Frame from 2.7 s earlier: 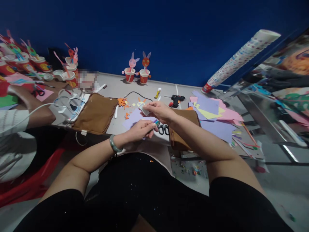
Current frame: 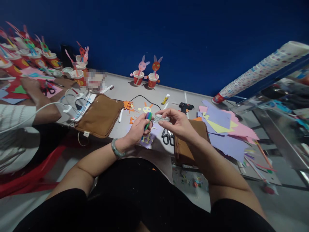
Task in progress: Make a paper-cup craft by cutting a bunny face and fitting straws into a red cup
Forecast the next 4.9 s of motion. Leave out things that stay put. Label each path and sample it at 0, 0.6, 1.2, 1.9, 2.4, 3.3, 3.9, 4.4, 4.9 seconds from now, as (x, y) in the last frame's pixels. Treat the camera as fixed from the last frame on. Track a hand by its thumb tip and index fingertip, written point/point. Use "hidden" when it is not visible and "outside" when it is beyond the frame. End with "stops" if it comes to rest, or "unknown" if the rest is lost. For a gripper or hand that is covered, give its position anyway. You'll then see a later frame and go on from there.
bundle of colored straws: (147, 122) (144, 127) (145, 131) (141, 127) (142, 122) (141, 114) (145, 103) (146, 106) (148, 106)
roll of clear tape: (161, 118) (160, 118) (159, 119) (151, 116) (151, 110) (149, 103) (151, 94) stops
small dark thread snips: hidden hidden hidden (163, 119) (163, 119) (159, 120) (160, 115) (165, 95) (157, 98)
left hand: (150, 119)/(151, 119) (154, 116)/(151, 120) (155, 118)/(152, 119) (152, 114)/(146, 115) (149, 110)/(144, 112) (144, 102)/(143, 103) (148, 93)/(145, 93) (147, 97)/(145, 97) (148, 94)/(145, 94)
right hand: (157, 121)/(163, 119) (157, 119)/(161, 117) (158, 124)/(158, 113) outside/(166, 206) outside/(205, 215) (164, 121)/(162, 121) (161, 120)/(159, 120) (160, 95)/(162, 101) (154, 100)/(157, 103)

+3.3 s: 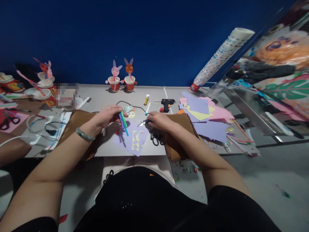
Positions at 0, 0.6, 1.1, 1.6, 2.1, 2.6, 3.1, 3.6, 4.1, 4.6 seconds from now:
bundle of colored straws: (124, 123) (125, 110) (128, 112) (129, 112) (133, 116) (133, 117) (133, 117) (135, 119) stops
roll of clear tape: (128, 110) (129, 99) (128, 101) (129, 100) (135, 103) (137, 104) stops
small dark thread snips: (143, 123) (143, 119) (142, 98) (136, 103) (140, 102) stops
left hand: (123, 109)/(122, 111) (126, 99)/(122, 100) (127, 103)/(124, 104) (127, 100)/(124, 100) (131, 103)/(129, 105) (130, 102)/(129, 106) (134, 105)/(130, 107) (134, 108)/(130, 109) (133, 108)/(131, 110) (132, 105)/(130, 108)
right hand: (150, 122)/(148, 122) (146, 123)/(145, 122) (138, 99)/(142, 104) (134, 105)/(138, 107) (133, 106)/(137, 99) (136, 103)/(136, 102) (138, 106)/(137, 103) stops

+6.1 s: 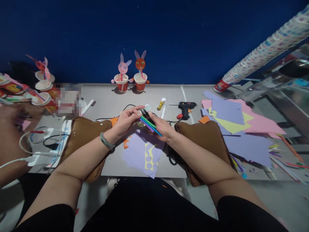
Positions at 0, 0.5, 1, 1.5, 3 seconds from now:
bundle of colored straws: (150, 125) (149, 125) (147, 123) (148, 132) (151, 122)
roll of clear tape: (147, 108) (146, 109) (144, 108) (149, 117) (153, 135)
small dark thread snips: (147, 116) (148, 116) (161, 115) (161, 133) (154, 142)
left hand: (143, 113)/(138, 118) (143, 114)/(139, 117) (139, 111)/(137, 113) (144, 120)/(141, 121) (149, 124)/(147, 113)
right hand: (147, 109)/(147, 122) (147, 109)/(147, 120) (153, 116)/(158, 115) (157, 136)/(160, 132) (147, 121)/(148, 121)

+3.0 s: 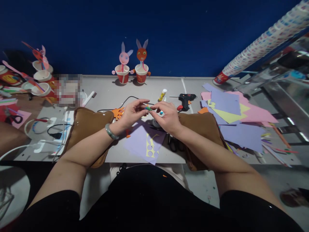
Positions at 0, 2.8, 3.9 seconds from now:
bundle of colored straws: (154, 111) (140, 115) (141, 115)
left hand: (152, 112)/(150, 102) (144, 108)/(142, 104) (145, 100)/(140, 103)
right hand: (149, 110)/(150, 110) (186, 54)/(170, 58) (139, 115)/(145, 118)

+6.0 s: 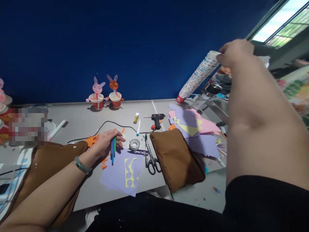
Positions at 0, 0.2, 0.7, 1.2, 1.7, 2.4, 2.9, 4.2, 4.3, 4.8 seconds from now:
bundle of colored straws: (113, 150) (113, 152) (113, 152) (110, 155) (111, 152) stops
small dark thread snips: (138, 152) (138, 152) (138, 152) (138, 152) (138, 152) (138, 152) (135, 151) (131, 128) (132, 128) (125, 129)
red paper cup: (213, 57) (214, 58) (222, 46) (169, 72) (110, 151) (100, 134) (99, 134) (108, 135) (110, 133) (99, 124)
left hand: (120, 131)/(120, 135) (123, 134)/(122, 136) (126, 137)/(123, 141) (123, 143)/(123, 142) (116, 136)/(119, 123) (104, 118)/(111, 122) (98, 116)/(110, 120) (122, 142)/(114, 123) (123, 144)/(115, 122) (100, 115)/(112, 118)
right hand: (218, 56)/(222, 60) (222, 57)/(224, 61) (233, 40)/(241, 46) (188, 68)/(185, 64) (128, 132)/(124, 133) (148, 144)/(148, 144) (136, 159)/(137, 158) (117, 138)/(123, 127) (117, 137)/(124, 129) (125, 131)/(123, 137)

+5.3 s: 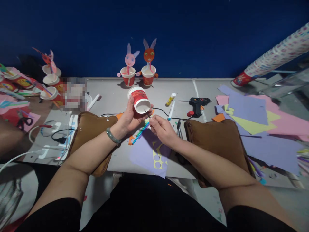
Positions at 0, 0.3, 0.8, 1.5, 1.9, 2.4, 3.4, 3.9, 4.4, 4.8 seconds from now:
left hand: (133, 92)/(146, 99) (136, 94)/(147, 100) (135, 95)/(147, 101) (138, 95)/(145, 102) (137, 95)/(143, 102) (137, 96)/(143, 103) (138, 97)/(140, 102) stops
right hand: (149, 117)/(152, 127) (150, 116)/(152, 126) (150, 115)/(153, 126) (149, 113)/(154, 124) (150, 116)/(155, 120) (148, 114)/(155, 123) (149, 112)/(153, 122) (150, 114)/(154, 117) (149, 115)/(154, 120) (148, 113)/(152, 124)

